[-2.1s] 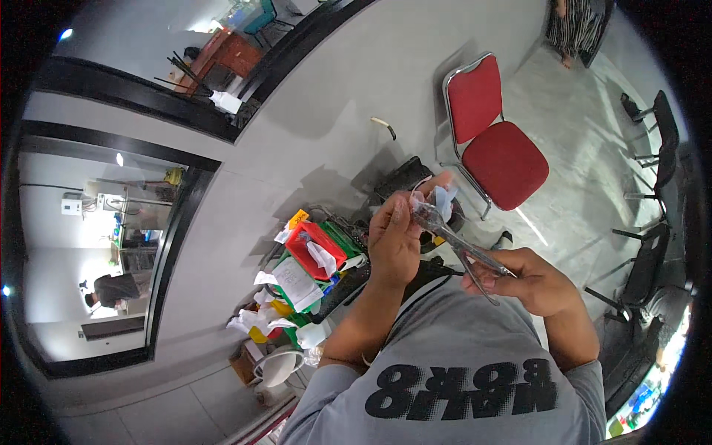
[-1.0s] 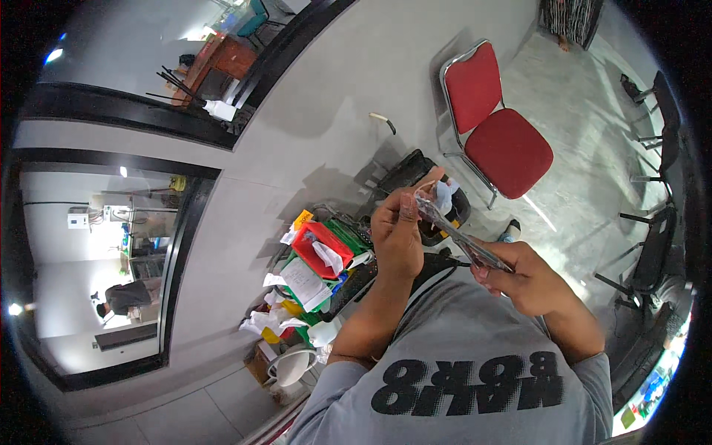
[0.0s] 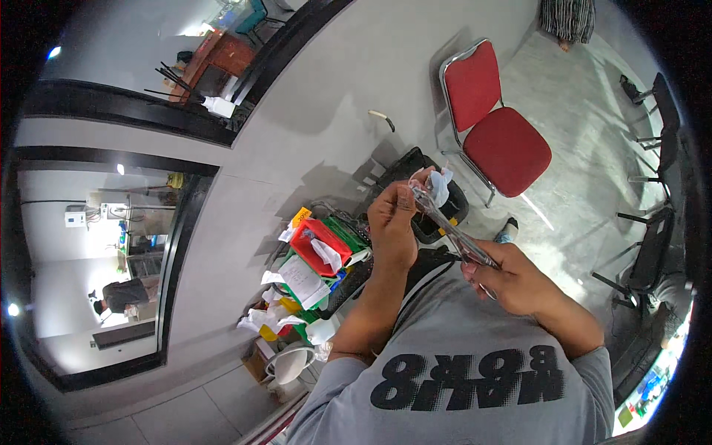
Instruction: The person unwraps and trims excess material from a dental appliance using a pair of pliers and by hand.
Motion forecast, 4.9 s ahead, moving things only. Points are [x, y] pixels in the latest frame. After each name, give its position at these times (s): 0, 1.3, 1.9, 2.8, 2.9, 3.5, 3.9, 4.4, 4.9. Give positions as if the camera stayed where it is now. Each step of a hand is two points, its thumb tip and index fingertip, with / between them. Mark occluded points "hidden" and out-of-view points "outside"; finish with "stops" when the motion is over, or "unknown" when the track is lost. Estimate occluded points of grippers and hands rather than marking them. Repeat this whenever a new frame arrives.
metal pliers: [452, 230] [474, 240] [472, 249] [508, 130] [521, 126] [562, 162] [581, 178] [593, 151] [571, 134]
pink dental appliance on pale blue cast: [432, 186] [427, 223] [394, 185] [461, 202] [464, 202] [475, 225] [483, 223] [501, 209] [491, 192]
left hand: [405, 181]/[424, 175] [422, 225]/[428, 213] [383, 182]/[395, 179] [419, 178]/[450, 175] [430, 188]/[458, 178] [445, 205]/[459, 185] [447, 197]/[445, 180] [462, 203]/[458, 185] [453, 176]/[451, 168]
right hand: [468, 268]/[454, 255] [510, 261]/[511, 269] [505, 279]/[503, 285] [477, 221]/[483, 165] [485, 220]/[495, 163] [489, 246]/[509, 201] [491, 254]/[519, 207] [518, 233]/[545, 174] [509, 213]/[527, 158]

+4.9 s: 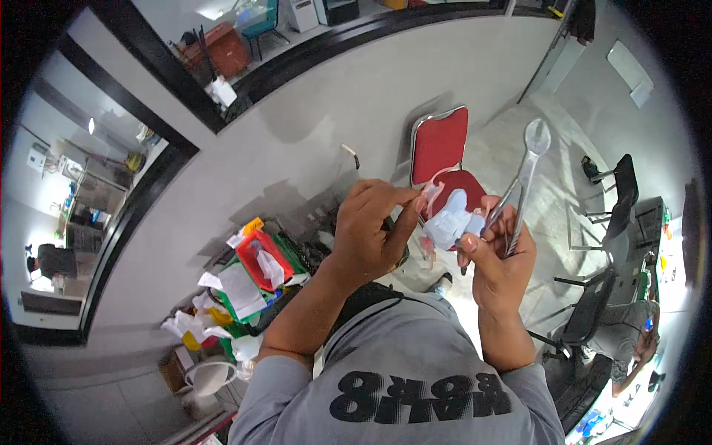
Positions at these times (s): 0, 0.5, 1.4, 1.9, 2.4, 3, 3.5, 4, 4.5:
metal pliers: [523, 180] [476, 157] [474, 201] [433, 247] [443, 252] [440, 249] [434, 240] [433, 228] [415, 246]
pink dental appliance on pale blue cast: [449, 218] [429, 215] [382, 186] [387, 204] [391, 220] [391, 221] [388, 208] [382, 204] [383, 204]
left hand: [420, 201]/[420, 193] [393, 193]/[419, 188] [355, 163]/[393, 155] [364, 192]/[403, 196] [384, 216]/[411, 212] [390, 202]/[405, 218] [389, 195]/[397, 202] [358, 163]/[404, 189] [342, 168]/[395, 186]
right hand: [463, 236]/[483, 197] [444, 222]/[455, 180] [489, 255]/[462, 203] [457, 290]/[438, 239] [465, 284]/[445, 245] [460, 279]/[442, 245] [442, 274]/[439, 260] [446, 243]/[448, 241] [435, 277]/[415, 259]

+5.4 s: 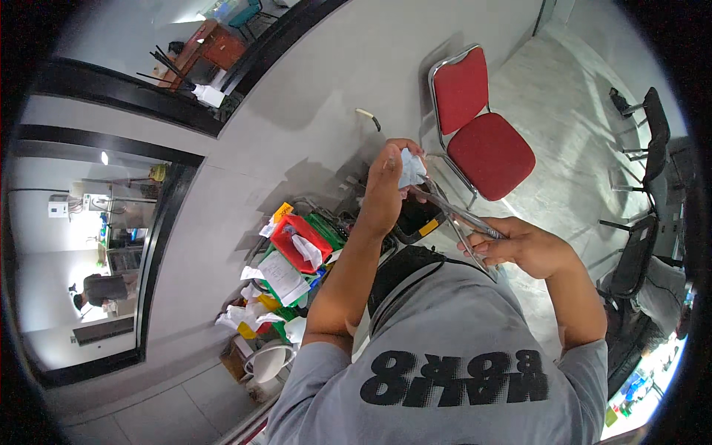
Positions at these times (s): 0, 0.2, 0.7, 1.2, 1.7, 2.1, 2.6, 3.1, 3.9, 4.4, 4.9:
metal pliers: [454, 214] [454, 217] [462, 222] [441, 198] [430, 210] [436, 216] [434, 215] [428, 214] [438, 195] [424, 204] [432, 211]
pink dental appliance on pale blue cast: [411, 169] [413, 175] [414, 175] [391, 163] [384, 154] [391, 171] [391, 178] [388, 178] [377, 165] [379, 169] [353, 159]
left hand: [383, 142]/[419, 148] [396, 150]/[422, 155] [452, 192]/[424, 161] [417, 156]/[403, 155] [343, 140]/[379, 125] [359, 146]/[394, 150] [366, 149]/[395, 157] [376, 153]/[391, 161] [353, 147]/[375, 139] [345, 148]/[380, 150] [329, 143]/[359, 138]
right hand: [484, 256]/[461, 226] [485, 253]/[465, 230] [475, 250]/[452, 220] [457, 239]/[454, 225] [455, 256]/[434, 212] [469, 250]/[442, 219] [467, 239]/[442, 220] [438, 229]/[439, 243] [450, 223]/[438, 216] [448, 229]/[418, 220] [444, 240]/[433, 237]

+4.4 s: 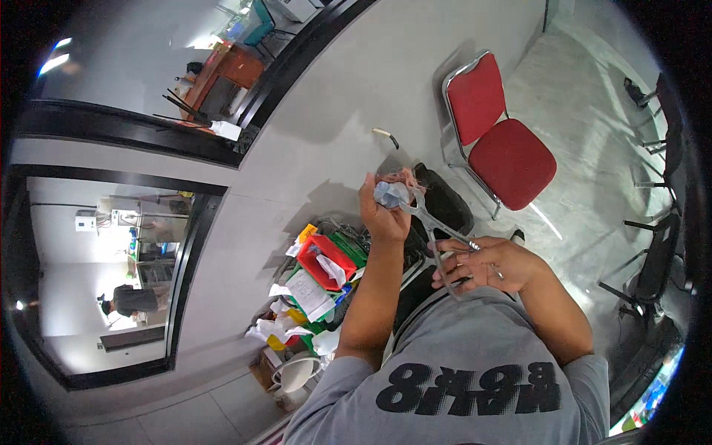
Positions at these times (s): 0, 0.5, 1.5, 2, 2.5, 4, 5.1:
metal pliers: [436, 227] [447, 232] [466, 231] [455, 242] [453, 236] [449, 237] [458, 240]
pink dental appliance on pale blue cast: [393, 194] [369, 184] [405, 199] [416, 206] [415, 202] [412, 196] [408, 195]
left hand: [360, 174]/[393, 175] [345, 169]/[374, 162] [375, 180]/[408, 177] [398, 183]/[431, 183] [400, 180]/[433, 183] [405, 203]/[411, 179] [396, 194]/[400, 175]
right hand: [459, 252]/[432, 243] [458, 260]/[449, 256] [483, 257]/[468, 239] [478, 266]/[461, 252] [473, 257]/[454, 247] [462, 264]/[444, 267] [485, 289]/[466, 268]

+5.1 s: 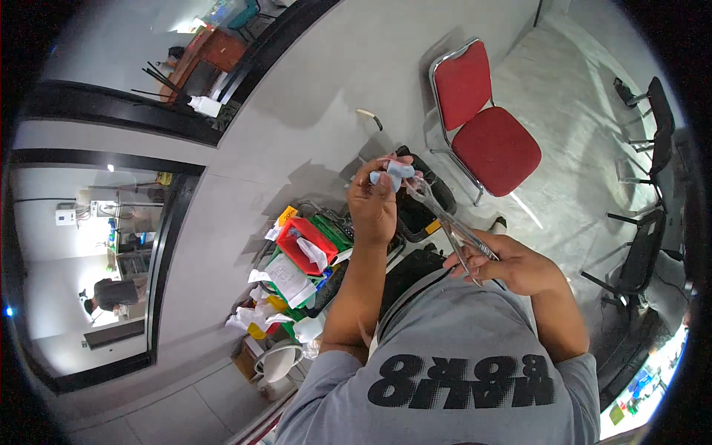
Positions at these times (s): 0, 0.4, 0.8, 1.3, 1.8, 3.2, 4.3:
metal pliers: [447, 220] [450, 235] [452, 237] [449, 228] [447, 224] [449, 219] [438, 229]
pink dental appliance on pale blue cast: [396, 174] [392, 190] [394, 196] [397, 187] [395, 185] [403, 194] [380, 184]
left hand: [383, 171]/[387, 153] [380, 195]/[389, 173] [393, 199]/[398, 178] [398, 189]/[401, 171] [395, 186]/[395, 172] [414, 192]/[414, 174] [386, 184]/[381, 164]
right hand: [476, 271]/[456, 249] [485, 287]/[453, 245] [487, 289]/[453, 244] [461, 283]/[448, 258] [453, 277]/[463, 273] [465, 250]/[449, 220] [456, 264]/[442, 232]

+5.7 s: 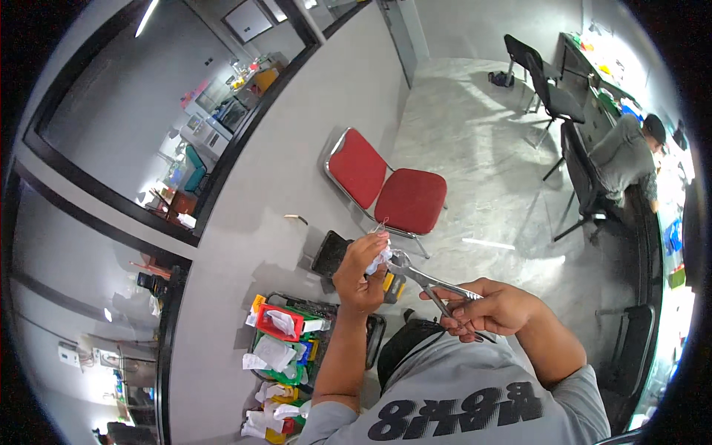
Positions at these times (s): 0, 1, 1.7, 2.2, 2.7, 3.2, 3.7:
metal pliers: [436, 287] [520, 330] [386, 247] [323, 247] [320, 192] [323, 216] [311, 219]
pink dental appliance on pale blue cast: [379, 256] [455, 315] [298, 249] [267, 257] [236, 241] [231, 248] [228, 252]
left hand: [386, 256]/[382, 240] [462, 316]/[464, 289] [299, 254]/[299, 242] [265, 252]/[268, 247] [229, 241]/[239, 234] [215, 245]/[233, 234] [218, 244]/[232, 226]
right hand: [458, 313]/[429, 295] [546, 350]/[522, 321] [422, 274]/[390, 243] [354, 252]/[319, 237] [342, 224]/[314, 201] [350, 232]/[330, 223] [332, 237]/[319, 225]

